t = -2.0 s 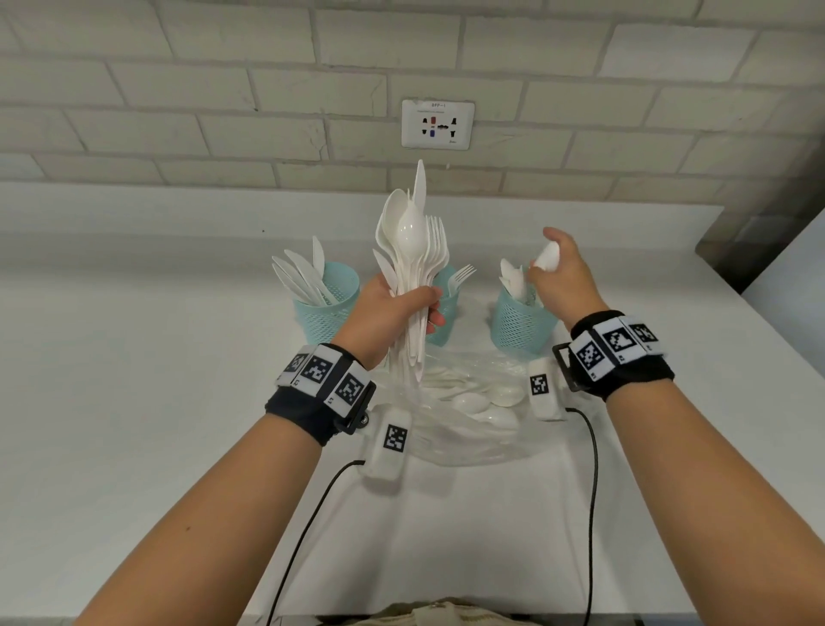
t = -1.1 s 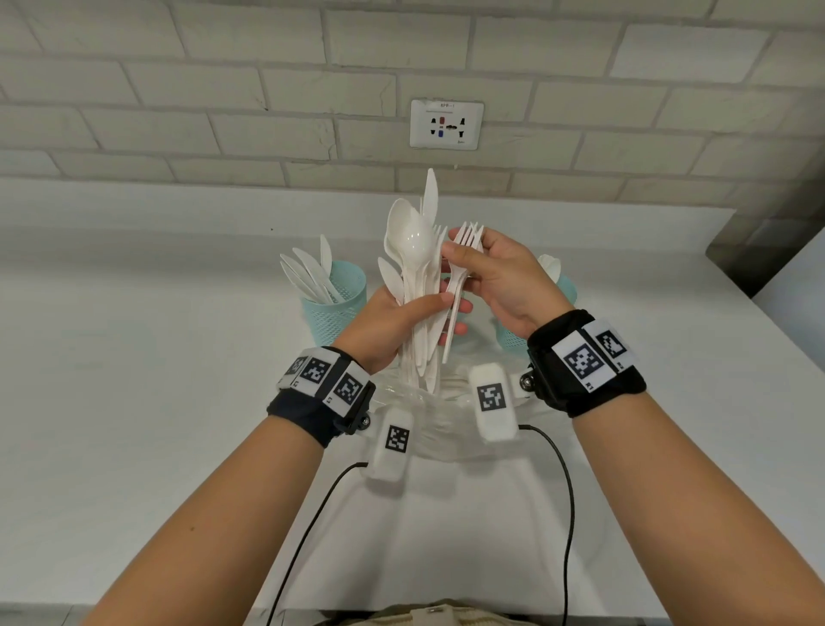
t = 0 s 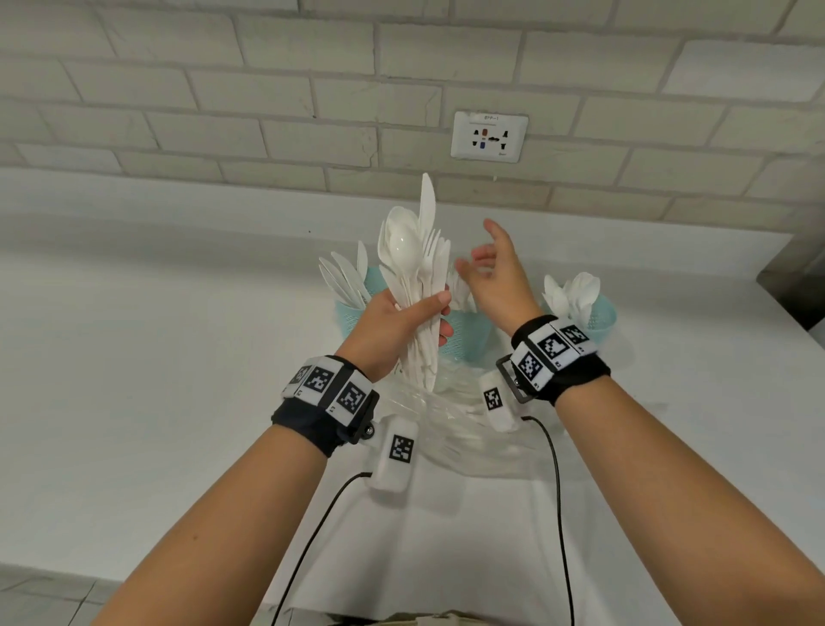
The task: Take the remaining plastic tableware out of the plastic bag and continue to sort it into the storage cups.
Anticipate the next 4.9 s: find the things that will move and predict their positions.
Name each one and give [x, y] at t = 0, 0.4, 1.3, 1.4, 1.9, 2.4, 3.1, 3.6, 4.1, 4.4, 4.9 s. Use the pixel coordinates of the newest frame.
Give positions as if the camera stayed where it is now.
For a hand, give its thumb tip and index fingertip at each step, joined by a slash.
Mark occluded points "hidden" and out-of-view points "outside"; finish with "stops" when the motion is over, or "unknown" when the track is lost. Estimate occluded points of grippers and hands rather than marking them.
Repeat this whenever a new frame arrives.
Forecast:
bunch of white plastic cutlery: [416, 274] [422, 276] [317, 272] [310, 266] [332, 237] [378, 204] [377, 178] [301, 112] [277, 199] [262, 203] [332, 229]
few white plastic knives: [441, 268] [446, 267] [409, 207] [383, 240] hidden hidden hidden hidden hidden hidden hidden
pair of white plastic knives: hidden hidden hidden hidden hidden [427, 294] [428, 294] [424, 289] [425, 175] [366, 232] hidden
left hand: [446, 295]/[446, 303] [453, 295]/[452, 292] [346, 265]/[346, 266] [344, 262]/[343, 261] [368, 227]/[364, 231] [421, 208]/[413, 210] [414, 177]/[412, 184] [352, 119]/[348, 128] [312, 207]/[311, 216] [303, 218]/[303, 228] [369, 247]/[361, 257]
right hand: [457, 259]/[481, 223] [433, 259]/[440, 235] [426, 173]/[430, 165] [383, 211]/[384, 204] [386, 288]/[381, 264] [399, 331]/[404, 325] [408, 327]/[412, 331] [408, 324]/[419, 329] [398, 184]/[390, 210] [342, 247]/[350, 252] [387, 208]/[370, 210]

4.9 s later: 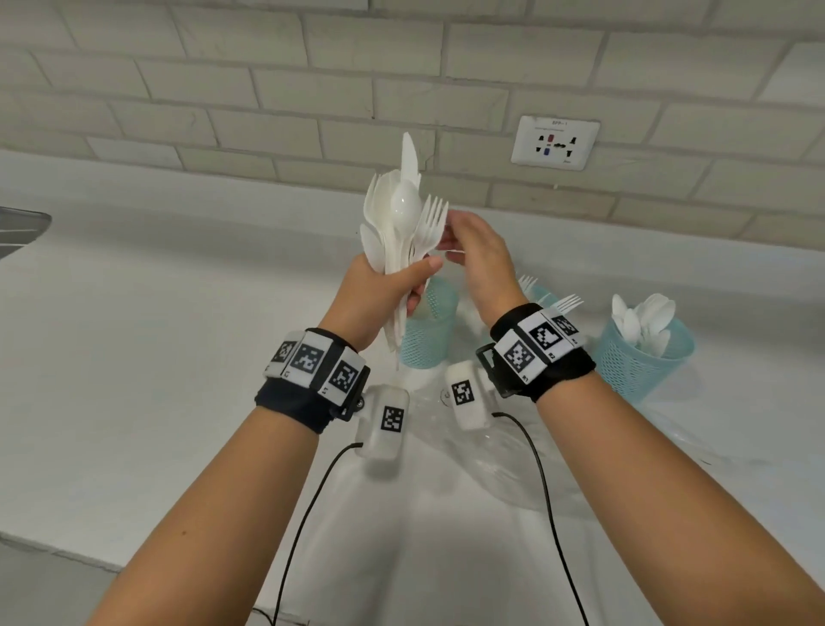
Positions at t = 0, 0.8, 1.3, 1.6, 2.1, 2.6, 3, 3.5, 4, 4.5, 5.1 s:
bunch of white plastic cutlery: [400, 239] [496, 276] [514, 298] [523, 300] [488, 278] [480, 276] [498, 286] [500, 289] [501, 288] [428, 265] [407, 250]
few white plastic forks: [429, 230] [640, 197] [581, 236] [590, 231] [630, 219] [549, 285] hidden hidden hidden hidden hidden
few white plastic knives: hidden hidden hidden hidden hidden [503, 226] [527, 251] [541, 273] [555, 268] [537, 243] hidden
left hand: [437, 259]/[427, 270] [506, 310]/[497, 301] [512, 321]/[504, 305] [518, 326]/[513, 312] [495, 306]/[487, 320] [503, 294]/[510, 298] [522, 309]/[527, 307] [528, 301]/[532, 301] [532, 299]/[538, 288] [457, 274]/[466, 264] [441, 267]/[434, 280]
right hand: [455, 218]/[435, 219] [591, 180]/[599, 180] [544, 235]/[566, 250] [561, 235]/[573, 229] [623, 194]/[633, 191] [520, 268]/[526, 261] [542, 224]/[526, 232] [567, 237]/[563, 223] [559, 253]/[556, 236] [561, 209]/[559, 195] [432, 284]/[429, 264]

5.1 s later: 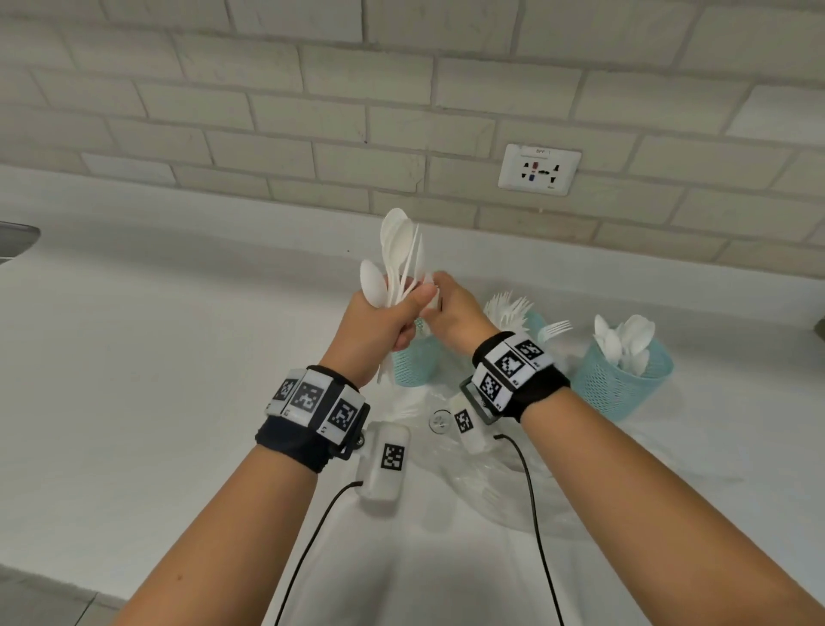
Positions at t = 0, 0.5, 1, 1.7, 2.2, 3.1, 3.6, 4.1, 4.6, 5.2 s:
bunch of white plastic cutlery: [396, 271] [434, 281] [396, 278] [444, 185] [680, 256] [671, 323] [656, 344] hidden hidden hidden
clear plastic bag: [509, 475] [509, 475] [509, 475] [509, 475] [509, 475] [509, 475] [509, 475] [545, 477] [530, 463] [529, 455]
white plastic knife: hidden [452, 267] [481, 220] hidden hidden hidden hidden hidden hidden hidden
left hand: [429, 287]/[422, 300] [465, 302]/[449, 318] [421, 297]/[405, 313] [477, 201]/[466, 231] [719, 273]/[699, 289] [714, 342]/[684, 306] [642, 336]/[622, 334] [521, 467]/[532, 461] [469, 478]/[479, 433] [503, 475]/[487, 428]
right hand: [421, 303]/[418, 283] [461, 253]/[451, 258] [546, 170]/[531, 168] [534, 271]/[543, 240] [614, 386]/[639, 337] [620, 388]/[620, 342] [642, 389]/[711, 312] [554, 485]/[537, 494] [605, 463]/[591, 445] [575, 444]/[569, 443]

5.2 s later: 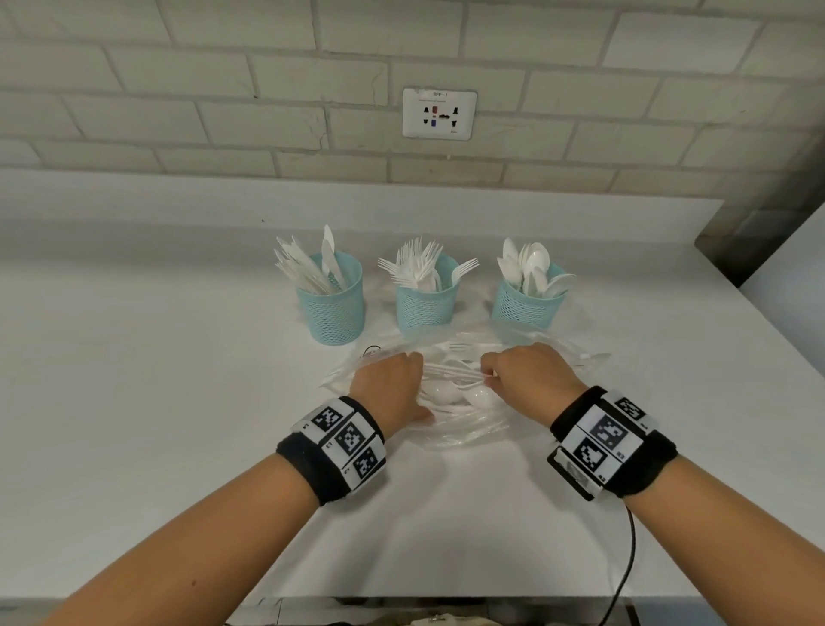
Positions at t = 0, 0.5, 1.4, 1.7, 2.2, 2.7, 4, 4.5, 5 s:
clear plastic bag: [454, 387] [445, 387] [461, 389] [466, 388] [463, 390] [465, 391] [473, 396] [480, 392] [468, 386]
bunch of white plastic cutlery: [451, 385] [432, 380] [458, 388] [464, 385] [459, 377] [461, 387] [471, 390] [476, 348] [440, 288]
left hand: [430, 409]/[412, 370] [389, 371]/[387, 364] [423, 409]/[427, 370] [427, 407]/[426, 378] [447, 392]/[430, 376] [450, 422]/[444, 371] [457, 417]/[447, 389] [465, 377]/[460, 375] [472, 320]/[475, 314]
right hand: [489, 368]/[486, 370] [460, 408]/[450, 374] [515, 394]/[499, 393] [521, 389]/[517, 385] [487, 406]/[485, 363] [491, 409]/[482, 369] [534, 383]/[502, 351] [532, 337]/[509, 319] [505, 217]/[483, 212]

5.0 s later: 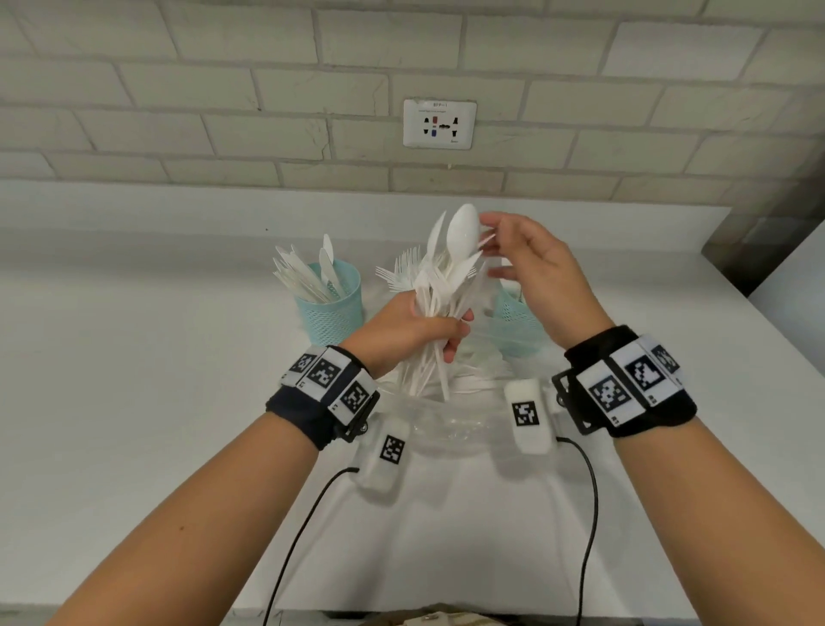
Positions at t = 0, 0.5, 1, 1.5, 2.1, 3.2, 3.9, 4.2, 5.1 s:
bunch of white plastic cutlery: [438, 297] [426, 301] [411, 314] [402, 282] [417, 288] [423, 291] [394, 293] [371, 286] [350, 280]
pair of white plastic spoons: [460, 245] [442, 244] [517, 178] [555, 246] hidden hidden hidden hidden hidden
few white plastic forks: hidden hidden hidden hidden hidden [444, 246] [450, 209] [413, 222] [445, 214]
left hand: [467, 330]/[469, 323] [457, 346]/[462, 332] [438, 339]/[438, 331] [430, 291]/[432, 286] [451, 295]/[446, 287] [454, 310]/[448, 300] [431, 305]/[426, 298] [410, 294]/[402, 287] [389, 288]/[377, 280]
right hand: [498, 226]/[477, 221] [436, 229]/[427, 237] [529, 147]/[529, 140] [554, 235]/[550, 233] [494, 216]/[489, 211] [534, 259]/[530, 258] [466, 183]/[456, 190] [381, 235]/[396, 235] [433, 204]/[432, 197]

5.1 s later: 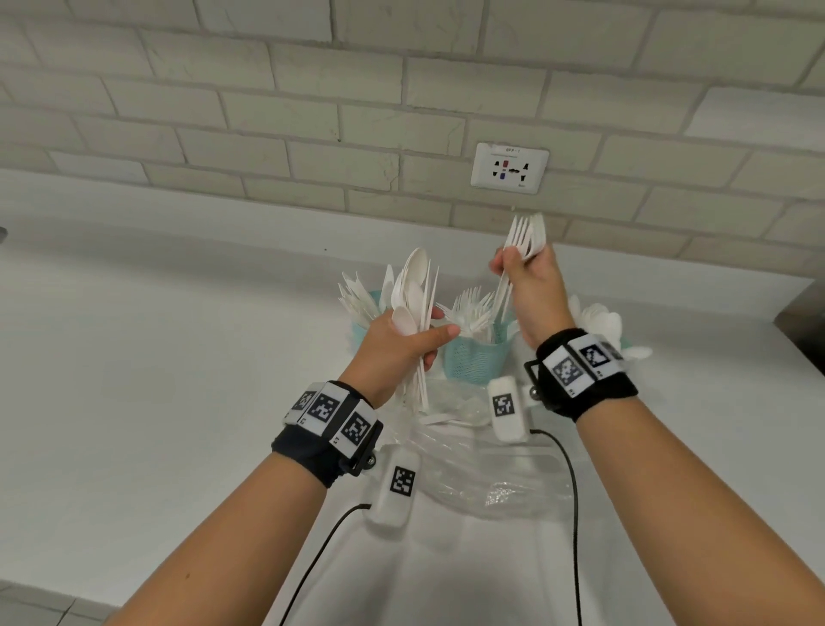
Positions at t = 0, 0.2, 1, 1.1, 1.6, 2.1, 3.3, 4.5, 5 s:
bunch of white plastic cutlery: [415, 316] [417, 315] [409, 315] [399, 315] [383, 316] [413, 317] [467, 328] [481, 330] [483, 335]
few white plastic forks: [516, 261] [507, 288] hidden hidden hidden hidden hidden hidden hidden
few white plastic knives: [429, 303] [433, 298] [457, 278] [464, 254] hidden hidden hidden hidden hidden
few white plastic spoons: hidden hidden hidden hidden hidden [420, 283] [576, 258] [661, 265] [626, 308]
left hand: [453, 329]/[441, 319] [457, 327]/[446, 315] [450, 318]/[445, 318] [441, 316]/[433, 319] [419, 320]/[417, 313] [452, 321]/[454, 315] [514, 331]/[493, 324] [499, 332]/[507, 309] [493, 319]/[508, 298]
right hand: [505, 250]/[505, 243] [483, 279]/[501, 255] [466, 235]/[456, 248] [488, 203]/[473, 207] [404, 274]/[394, 266] [415, 258]/[405, 266] [537, 240]/[553, 232] [657, 233]/[643, 242] [591, 307]/[606, 287]

